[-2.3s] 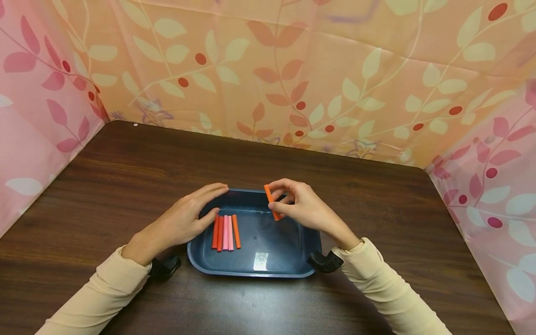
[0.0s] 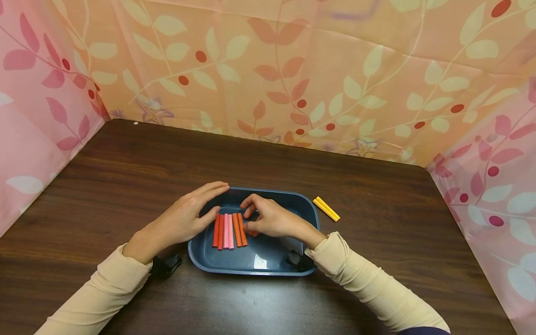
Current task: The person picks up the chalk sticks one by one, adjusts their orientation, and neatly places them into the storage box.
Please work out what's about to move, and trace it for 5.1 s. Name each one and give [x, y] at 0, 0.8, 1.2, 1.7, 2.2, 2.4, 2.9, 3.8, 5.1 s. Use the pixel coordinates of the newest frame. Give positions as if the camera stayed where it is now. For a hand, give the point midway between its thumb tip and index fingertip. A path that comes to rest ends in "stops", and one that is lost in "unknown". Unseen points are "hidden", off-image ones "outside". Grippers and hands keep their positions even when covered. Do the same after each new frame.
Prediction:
right hand: [241, 219] [245, 213] [257, 207] [278, 204] [301, 206] [309, 204] [320, 200] [327, 204] [327, 204]

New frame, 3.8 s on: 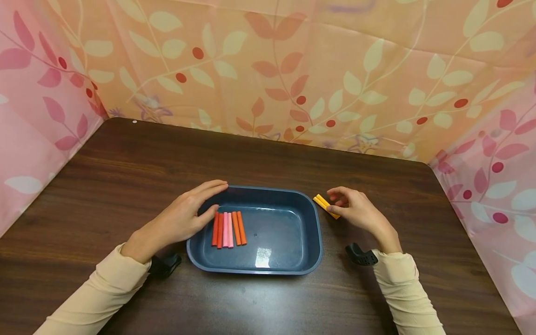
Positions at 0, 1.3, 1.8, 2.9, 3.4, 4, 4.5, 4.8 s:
yellow chalk stick: [328, 206] [329, 203] [330, 200] [322, 195] [307, 191] [288, 189] [269, 198] [263, 201]
right hand: [327, 202] [327, 202] [327, 200] [319, 195] [302, 190] [282, 187] [264, 196] [257, 199]

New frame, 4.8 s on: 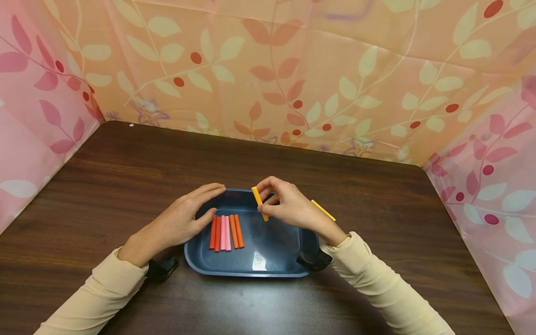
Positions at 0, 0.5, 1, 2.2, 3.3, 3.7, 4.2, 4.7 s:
yellow chalk stick: [260, 204] [252, 213] [249, 225] [243, 231] stops
right hand: [255, 202] [247, 210] [244, 219] [248, 216] [285, 199] [300, 198] [315, 201] [323, 206]

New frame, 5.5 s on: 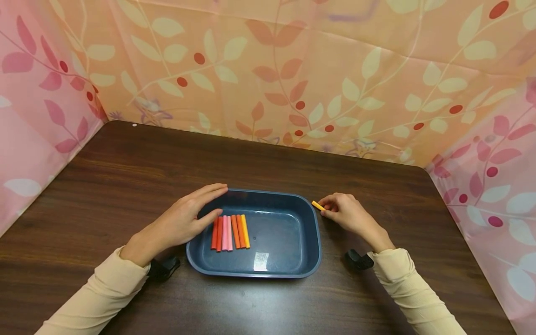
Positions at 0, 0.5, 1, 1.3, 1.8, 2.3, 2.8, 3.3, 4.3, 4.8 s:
yellow chalk stick: [324, 210] [327, 208] [328, 206] [325, 205] [319, 203] [306, 200] [292, 201] [276, 204] [258, 223] [255, 229]
right hand: [320, 209] [323, 208] [324, 205] [322, 202] [314, 199] [301, 197] [287, 197] [270, 200] [251, 215] [248, 222]

